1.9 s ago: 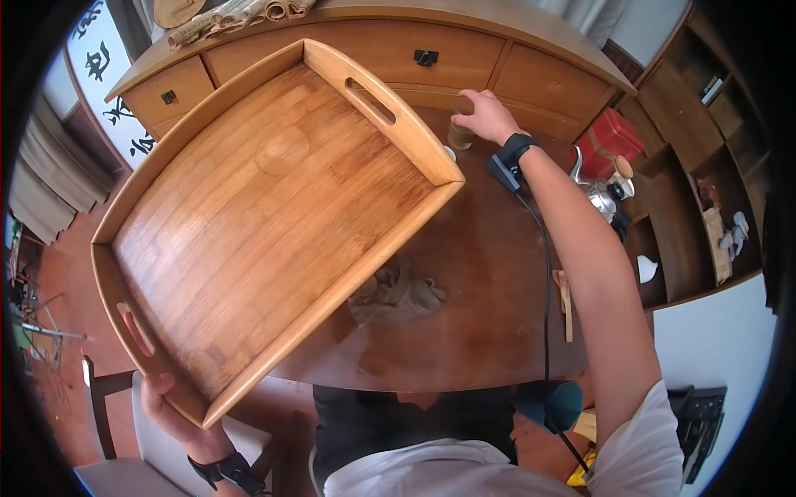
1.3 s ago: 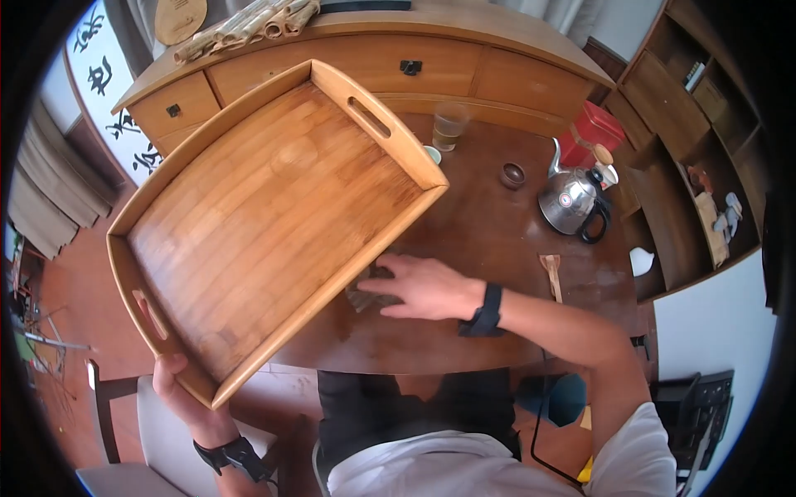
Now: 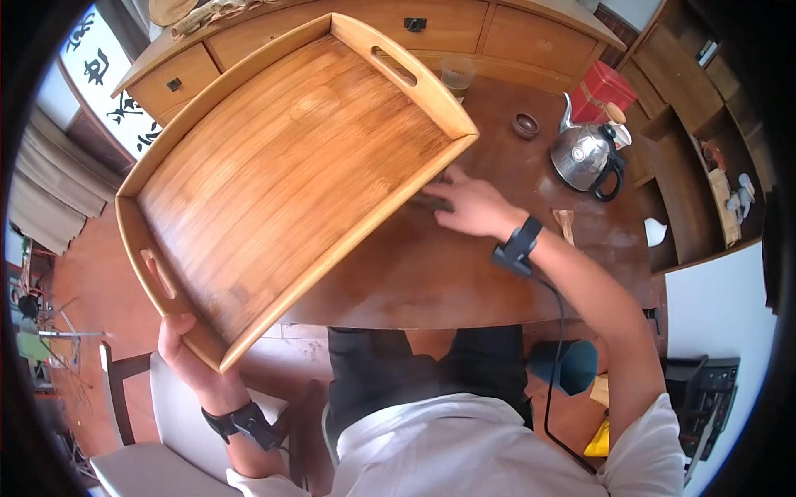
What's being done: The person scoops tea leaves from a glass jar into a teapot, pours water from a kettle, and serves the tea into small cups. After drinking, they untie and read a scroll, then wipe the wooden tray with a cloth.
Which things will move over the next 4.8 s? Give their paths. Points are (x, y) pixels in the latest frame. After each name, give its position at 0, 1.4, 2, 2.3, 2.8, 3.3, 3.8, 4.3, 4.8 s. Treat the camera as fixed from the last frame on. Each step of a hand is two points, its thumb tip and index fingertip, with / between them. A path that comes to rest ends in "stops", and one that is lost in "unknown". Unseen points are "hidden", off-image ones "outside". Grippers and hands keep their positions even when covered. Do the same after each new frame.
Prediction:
wooden tray: (286, 184) (386, 216) (422, 236) (436, 234) (448, 236) stops
gray-brown cloth: (429, 196) (575, 259) (628, 192) stops
clear plastic cup: (456, 78) (456, 78) (456, 78) (456, 78) (456, 78) (456, 78) (450, 82) (477, 110) (484, 107)
left hand: (180, 316)/(160, 258) (279, 328)/(265, 258) (334, 300)/(321, 233) (347, 276)/(342, 219) (357, 253)/(352, 215) (311, 287)/(315, 271) (322, 297)/(329, 296) stops
right hand: (443, 212)/(428, 190) (604, 266)/(597, 241) (625, 208)/(626, 195) (553, 255)/(559, 223) (553, 264)/(559, 230) (533, 169)/(534, 138) (443, 75)/(453, 48) (477, 108)/(478, 79) (420, 121)/(422, 94)

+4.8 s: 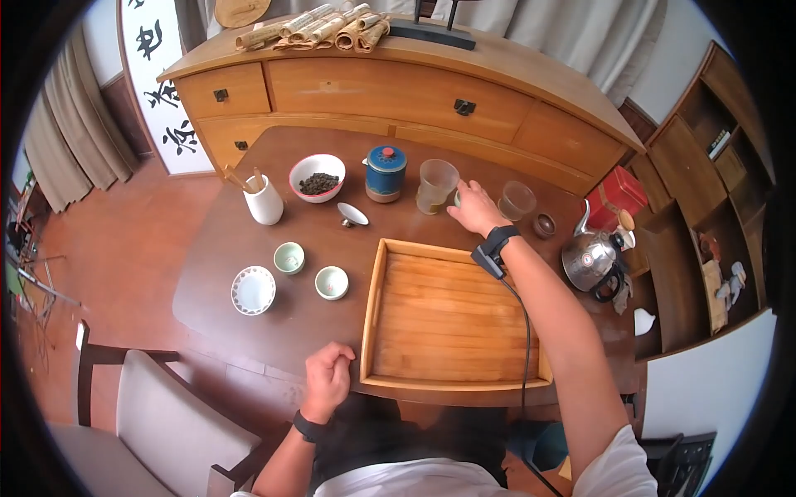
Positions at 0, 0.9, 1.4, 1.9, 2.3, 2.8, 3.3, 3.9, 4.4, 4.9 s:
pale green teacup: (459, 198) (476, 327) (477, 327) (471, 284) stops
pale green teacup: (331, 282) (331, 282) (335, 283) (422, 353) stops
pale green teacup: (289, 258) (289, 258) (289, 258) (289, 258) (348, 284) (459, 324) (496, 346) stops
white bowl with blue patterned rim: (254, 291) (254, 291) (254, 291) (254, 291) (254, 291) (254, 291) (254, 291) (438, 309) (541, 365) (530, 369)
left hand: (339, 356)/(349, 357) (331, 345)/(340, 341) (350, 300)/(326, 262) (425, 376)/(433, 337) (305, 270)/(300, 236) (442, 343)/(470, 299) (414, 336)/(419, 284) (439, 342)/(451, 271) (535, 384)/(554, 336) (310, 356)/(323, 363)
right hand: (454, 209)/(460, 182) (471, 347)/(470, 313) (477, 347)/(476, 312) (472, 306)/(478, 264) (533, 355)/(544, 320) (533, 363)/(545, 336) (534, 362)/(541, 339) (543, 357)/(549, 337) (553, 359)/(562, 333) (514, 327)/(515, 284)

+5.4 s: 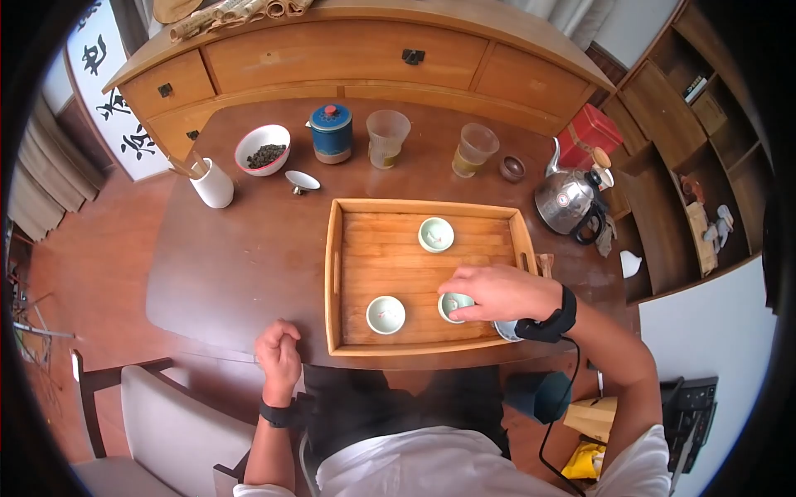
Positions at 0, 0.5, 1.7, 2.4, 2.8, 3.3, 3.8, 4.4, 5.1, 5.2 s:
wooden tray: (429, 278) (429, 278) (429, 278) (429, 278) (429, 278) (429, 278) (429, 278) (430, 266) (434, 256) (434, 256)
white bowl with blue patterned rim: (507, 328) (513, 310) (520, 293) stops
small dark brown cup: (512, 169) (512, 169) (497, 239) (498, 233) stops
blue teapot with white interior: (331, 134) (331, 134) (331, 134) (327, 138) (335, 148) (359, 228) (369, 207) stops
blue lid with red knob: (331, 117) (331, 117) (331, 117) (320, 119) (332, 128) (357, 217) (379, 196) stops
left hand: (283, 334)/(294, 339) (283, 334)/(293, 338) (285, 333)/(295, 335) (289, 333)/(298, 333) (290, 332)/(297, 333) (290, 330)/(300, 331) (298, 329)/(308, 323) (337, 296)/(325, 292) (338, 286)/(324, 284) (338, 289)/(325, 285)
right hand: (457, 314)/(446, 293) (513, 343)/(498, 297) (495, 257)/(490, 224) (324, 144)/(308, 105) (339, 153)/(322, 120) (375, 246)/(342, 206) (524, 228)/(521, 196) (540, 296)/(540, 285) (538, 289)/(537, 275) (539, 288)/(537, 274)

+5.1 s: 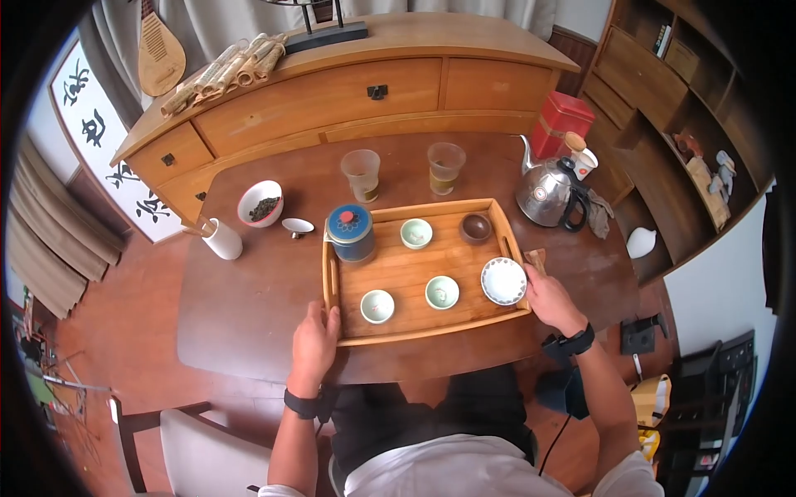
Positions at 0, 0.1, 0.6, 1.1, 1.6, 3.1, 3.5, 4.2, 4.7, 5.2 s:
blue lid with red knob: (348, 222) (348, 222) (348, 222) (338, 224) (361, 184) (506, 273) (503, 280) stops
dark blue infuser cup: hidden hidden hidden hidden (353, 205) (477, 216) (477, 216) (476, 217) (470, 222) (472, 207)
left hand: (335, 310)/(325, 310) (335, 313)/(325, 311) (311, 317)/(319, 326) stops
right hand: (526, 284)/(525, 271) (527, 283)/(525, 270) (463, 225)/(464, 207) (351, 244)/(325, 206) (367, 213)/(348, 173) (510, 297)/(494, 258) (506, 303)/(493, 264) (480, 234)/(469, 190) (474, 241)/(458, 196) (474, 229)/(464, 181)

